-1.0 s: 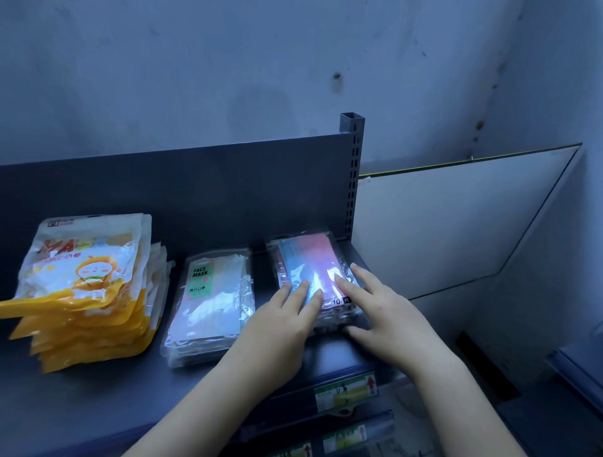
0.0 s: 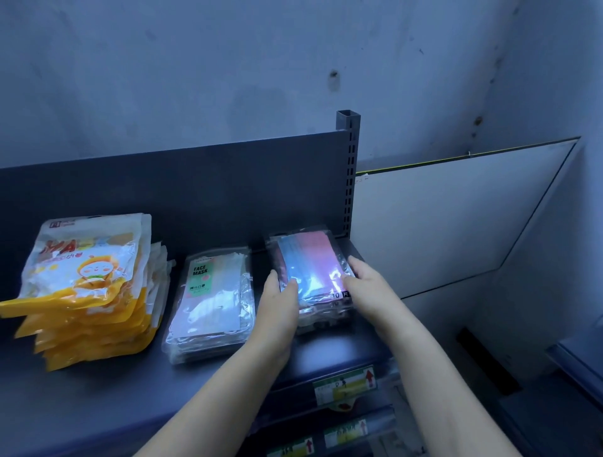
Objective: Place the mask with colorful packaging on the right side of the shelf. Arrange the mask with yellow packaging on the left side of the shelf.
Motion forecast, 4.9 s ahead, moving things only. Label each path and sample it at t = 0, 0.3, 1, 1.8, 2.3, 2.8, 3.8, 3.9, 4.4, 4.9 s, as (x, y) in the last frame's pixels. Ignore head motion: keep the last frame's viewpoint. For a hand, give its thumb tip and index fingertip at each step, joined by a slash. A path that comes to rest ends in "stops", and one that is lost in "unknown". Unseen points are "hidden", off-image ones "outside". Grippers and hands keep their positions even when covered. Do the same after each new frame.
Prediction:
pink and blue mask packs: (311, 269) (310, 269) (297, 271) stops
stack of yellow mask packs: (89, 285) (89, 285) (89, 285) (89, 285) (84, 285) (83, 286) (67, 280) (67, 279) (57, 279) (53, 282)
left hand: (294, 284)/(284, 273) (293, 291)/(282, 270) (271, 284)/(260, 251) outside (11, 269)/(77, 272) (35, 258)/(84, 265) (7, 298)/(27, 264) (13, 339)/(38, 277) (53, 327)/(35, 270) (20, 306)/(15, 269)
right hand: (341, 275)/(347, 254) (336, 278)/(340, 256) (294, 266)/(303, 237) (107, 242)/(153, 233) (116, 279)/(104, 268) (116, 276)/(96, 264) (73, 322)/(91, 271) (70, 322)/(85, 264) (49, 312)/(62, 276) (67, 298)/(97, 256)

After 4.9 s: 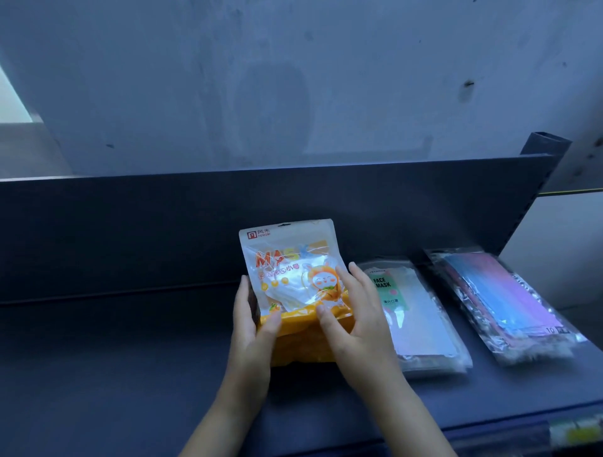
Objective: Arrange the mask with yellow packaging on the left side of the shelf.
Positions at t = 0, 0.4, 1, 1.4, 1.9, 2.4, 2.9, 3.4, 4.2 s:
left hand: (285, 310)/(259, 270) (259, 280)/(264, 264) (261, 280)/(267, 265) (259, 278)/(263, 269) (274, 267)/(287, 270) (228, 288)/(247, 279) (236, 308)/(268, 295) (234, 304)/(256, 282) (247, 274)/(271, 279)
right hand: (320, 307)/(333, 267) (323, 308)/(342, 265) (339, 288)/(330, 268) (340, 285)/(331, 267) (340, 287)/(333, 264) (361, 280)/(363, 265) (355, 293)/(354, 282) (358, 288)/(360, 274) (352, 261)/(350, 247)

